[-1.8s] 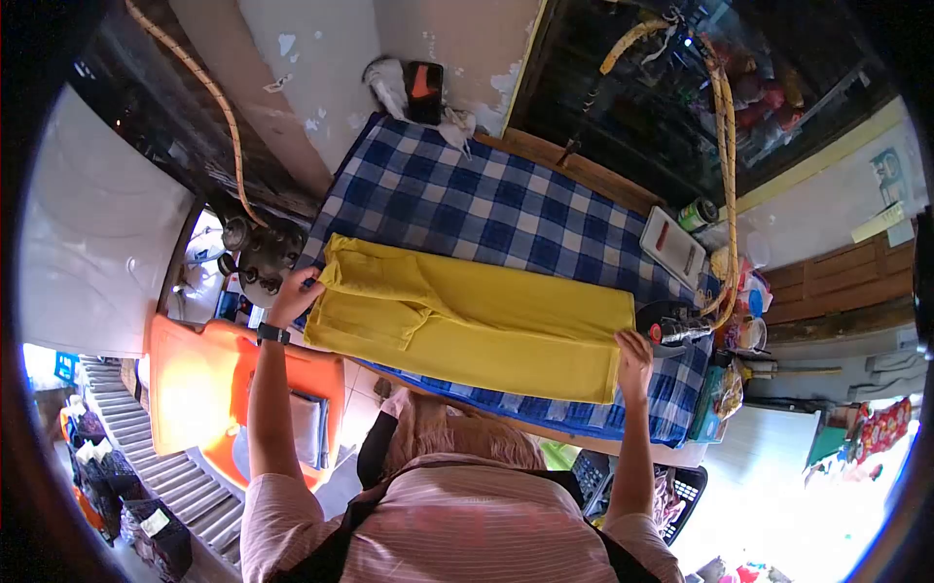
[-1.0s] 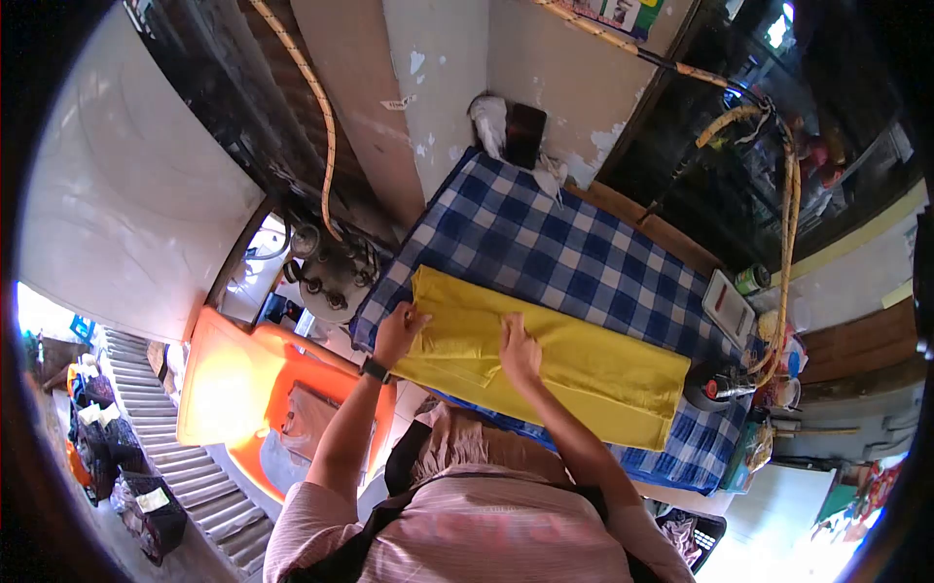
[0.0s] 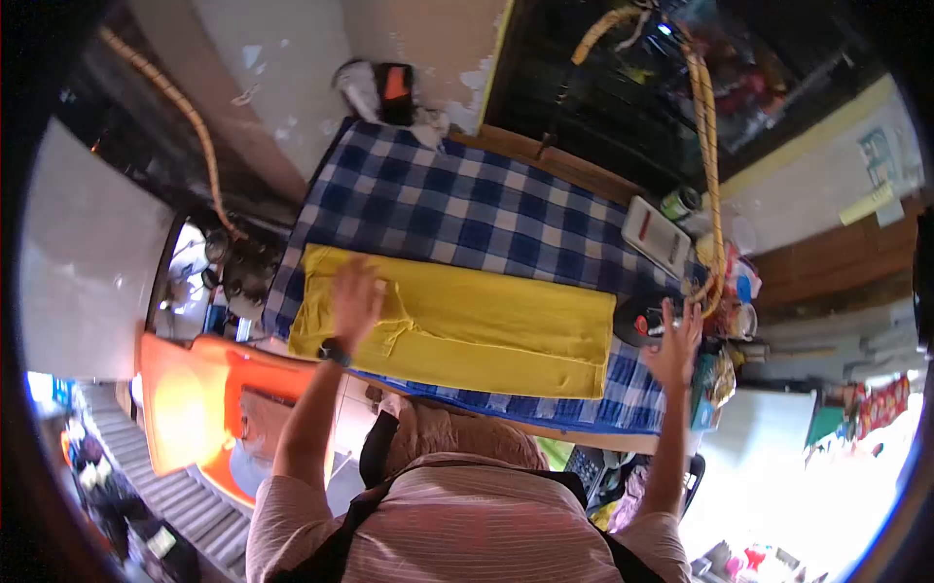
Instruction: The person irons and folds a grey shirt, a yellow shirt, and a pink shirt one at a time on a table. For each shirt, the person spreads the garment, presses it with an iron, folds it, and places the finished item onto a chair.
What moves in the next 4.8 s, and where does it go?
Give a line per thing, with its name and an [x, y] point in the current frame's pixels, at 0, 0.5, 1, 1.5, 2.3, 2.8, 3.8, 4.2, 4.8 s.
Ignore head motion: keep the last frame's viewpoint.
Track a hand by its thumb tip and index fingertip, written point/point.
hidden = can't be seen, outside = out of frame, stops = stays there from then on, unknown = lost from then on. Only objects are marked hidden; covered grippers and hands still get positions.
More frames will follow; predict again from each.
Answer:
yellow Volcom T-shirt: [455, 321] [447, 329] [416, 323] [439, 339] [448, 323] [435, 319] [457, 334] [489, 342] [455, 349]
black steam iron: [645, 322] [648, 311] [420, 307] [338, 304] [635, 331] [635, 331] [635, 331] [638, 339] [484, 347]
left hand: [380, 283]/[373, 263] [350, 326]/[333, 320] [307, 327]/[301, 332] [305, 331]/[294, 334] [425, 317]/[412, 288] [438, 341]/[427, 295] [373, 292]/[377, 270] [406, 356]/[389, 333] [394, 372]/[390, 377]
right hand: [654, 334]/[672, 297] [657, 305]/[658, 295] [438, 295]/[449, 274] [350, 298]/[365, 277] [627, 330]/[651, 327] [537, 313]/[563, 291] [541, 325]/[553, 324] [656, 342]/[647, 312] [487, 335]/[491, 306]

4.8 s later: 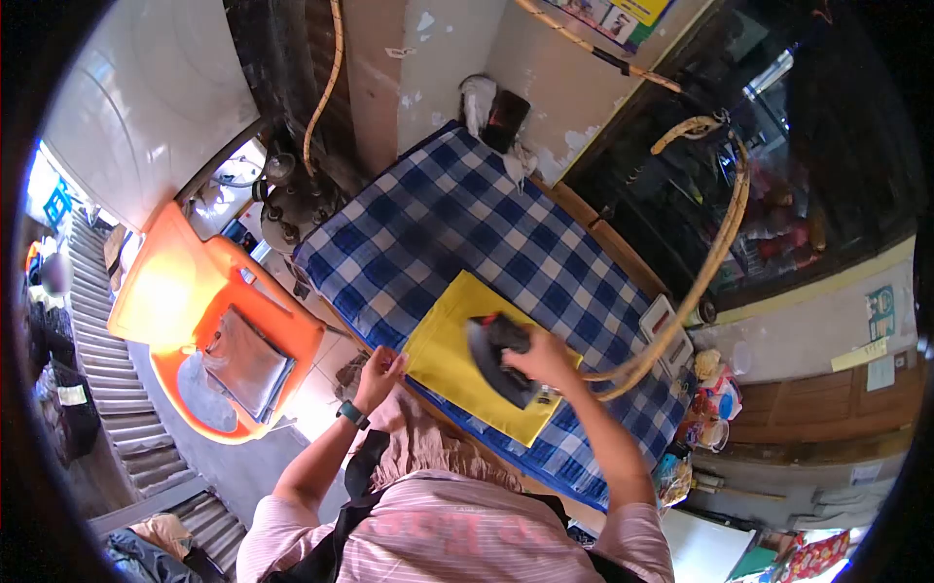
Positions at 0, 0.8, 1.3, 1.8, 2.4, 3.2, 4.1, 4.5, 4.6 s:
yellow Volcom T-shirt: [464, 357] [484, 356] [496, 365] [541, 378] [505, 367] [500, 361] [502, 356] [502, 370] [500, 371]
black steam iron: [504, 357] [587, 385] [633, 431] [633, 431] [616, 396] [562, 311] [480, 417] [608, 409] [608, 409]
left hand: [402, 353]/[395, 356] [399, 356]/[395, 358] [449, 354]/[452, 338] [472, 255]/[524, 274] [479, 276]/[474, 276] [470, 275]/[465, 261] [440, 429]/[434, 426] [445, 423]/[440, 417] [448, 421]/[445, 414]
right hand: [509, 349]/[520, 328] [596, 367]/[601, 377] [558, 376]/[564, 378] [540, 482]/[538, 466] [628, 400]/[634, 376] [569, 296]/[581, 298] [486, 420]/[501, 395] [600, 384]/[628, 381] [564, 401]/[591, 395]

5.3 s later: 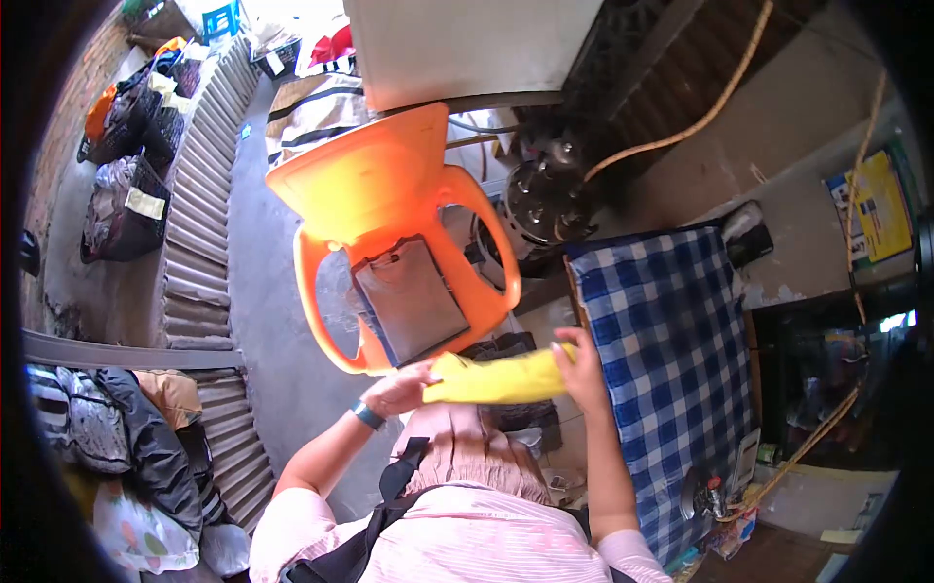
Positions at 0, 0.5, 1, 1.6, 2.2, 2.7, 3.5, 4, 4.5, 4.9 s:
yellow Volcom T-shirt: [496, 377] [428, 289] stops
pink T-shirt: outside outside outside outside [669, 577] [788, 457] [801, 412] stops
left hand: [439, 377]/[459, 359] [384, 386]/[374, 366] [428, 398]/[424, 394] [586, 503]/[589, 496] [652, 571]/[676, 558] [794, 397]/[804, 391] [810, 489]/[785, 521] [801, 500]/[778, 528] [788, 505]/[764, 532] [754, 426]/[750, 411]
right hand: [556, 346]/[559, 332] [487, 331]/[489, 326] [572, 484]/[571, 484] outside outside [809, 506]/[808, 509] unknown

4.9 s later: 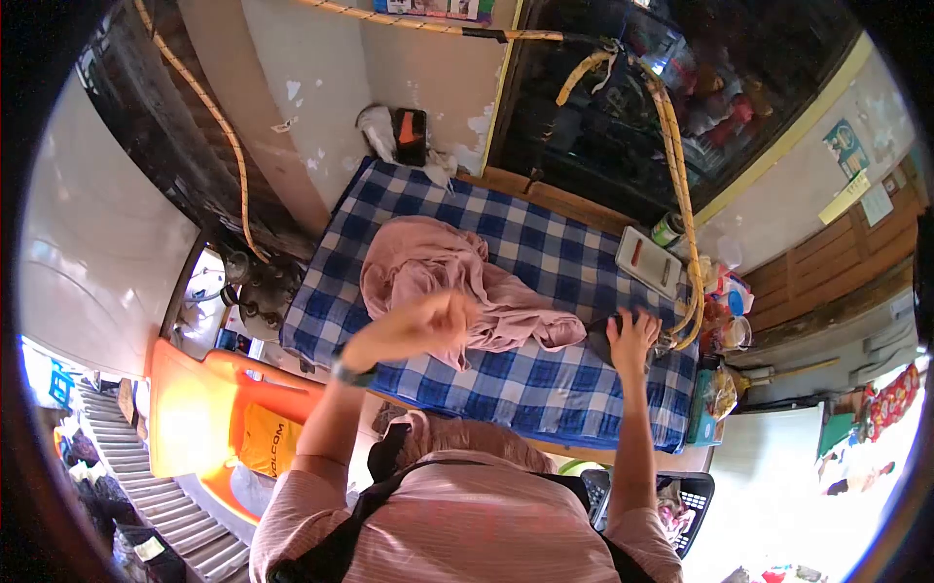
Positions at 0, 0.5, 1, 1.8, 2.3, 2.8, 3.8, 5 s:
pink T-shirt: [455, 284] [467, 279] [475, 287] [465, 327] [427, 375] [459, 314] [372, 341] [500, 306]
left hand: [449, 347]/[445, 328] [309, 200]/[324, 199] [262, 165]/[262, 148] [507, 360]/[491, 321] [328, 444]/[338, 418] [484, 349]/[487, 335] [319, 180]/[331, 158] [452, 332]/[457, 317]
right hand: [603, 323]/[615, 306] [599, 243]/[592, 255] [650, 219]/[642, 223] [498, 353]/[495, 351] [471, 290]/[455, 289] [488, 265]/[483, 258] [582, 357]/[568, 356] [557, 370]/[561, 358]

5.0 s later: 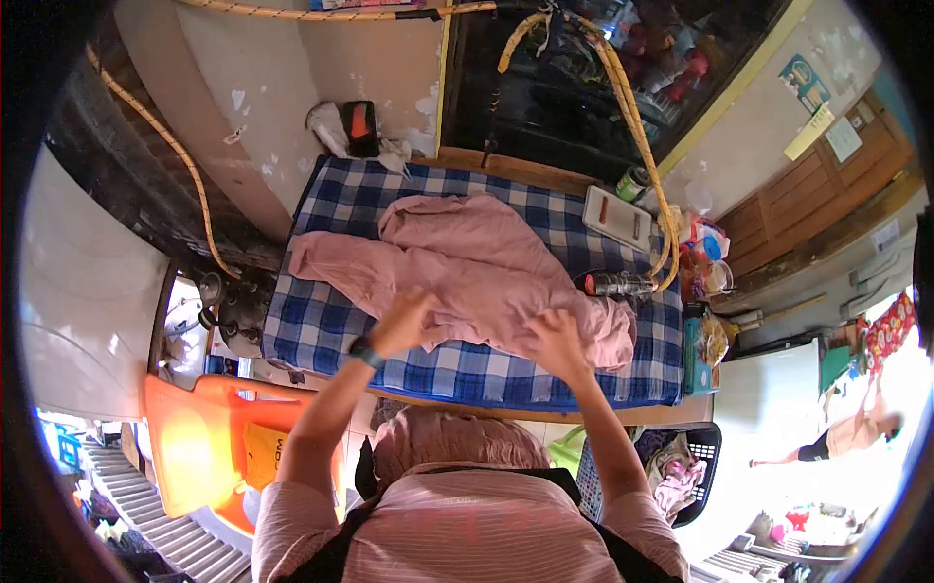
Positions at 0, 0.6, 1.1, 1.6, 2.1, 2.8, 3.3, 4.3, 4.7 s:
pink T-shirt: [467, 277] [388, 301] [389, 295] [396, 307] [434, 259] [512, 181] [435, 214] [437, 281] [444, 275]
left hand: [426, 313]/[428, 297] [254, 276]/[262, 263] [313, 367]/[317, 372] [274, 375]/[272, 378] [145, 295]/[153, 273] [215, 40]/[237, 44] [220, 220]/[227, 220] [303, 339]/[294, 343] [320, 215]/[314, 211]
right hand: [538, 336]/[541, 323] [556, 299]/[564, 272] [507, 300]/[511, 288] [547, 311]/[559, 316] [695, 249]/[684, 235] [784, 158]/[764, 143] [646, 310]/[647, 307] [605, 374]/[616, 370] [588, 249]/[591, 234]

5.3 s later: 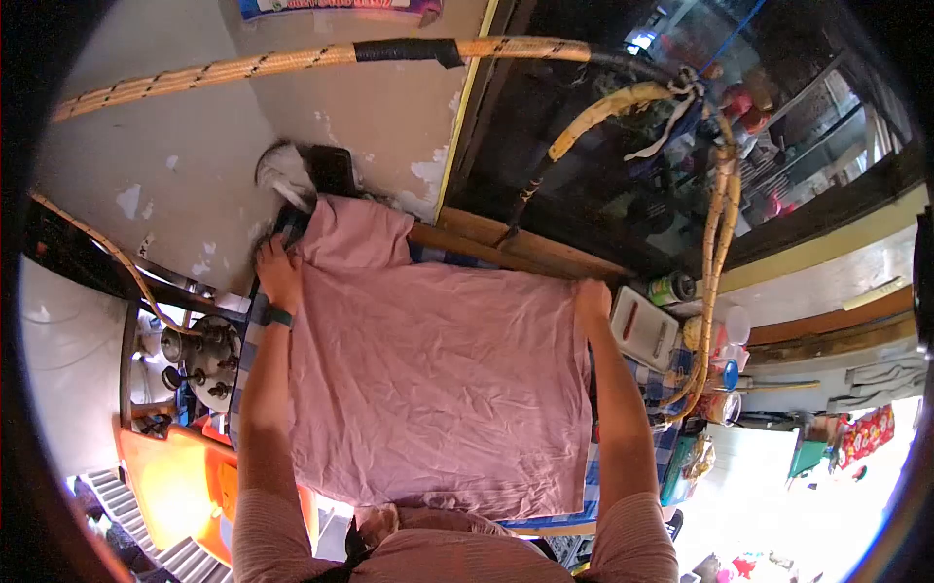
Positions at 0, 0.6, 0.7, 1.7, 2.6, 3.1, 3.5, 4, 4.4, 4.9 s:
black steam iron: [655, 418] [655, 418] [655, 418] [655, 418] [626, 416] [560, 511] [556, 513] [481, 521] [339, 501] [268, 462]
pink T-shirt: [438, 372] [450, 364] [453, 366] [447, 408] [447, 414] [433, 426] [426, 431] [396, 417] [375, 416] [365, 383]
left hand: [305, 256]/[298, 244] [427, 260]/[417, 240] [425, 251]/[417, 227] [414, 517]/[428, 495] [442, 528]/[449, 516] [442, 531]/[445, 522] [304, 472]/[286, 472] [264, 442]/[259, 442] [253, 419]/[239, 413] [257, 335]/[246, 317]
right hand: [576, 281]/[581, 284] [613, 264]/[617, 266] [598, 271]/[610, 266] [588, 482]/[597, 477] [635, 413]/[639, 402] [575, 513]/[576, 487] [563, 517]/[570, 487] [489, 527]/[495, 499] [340, 503]/[345, 475] [274, 474]/[269, 446]

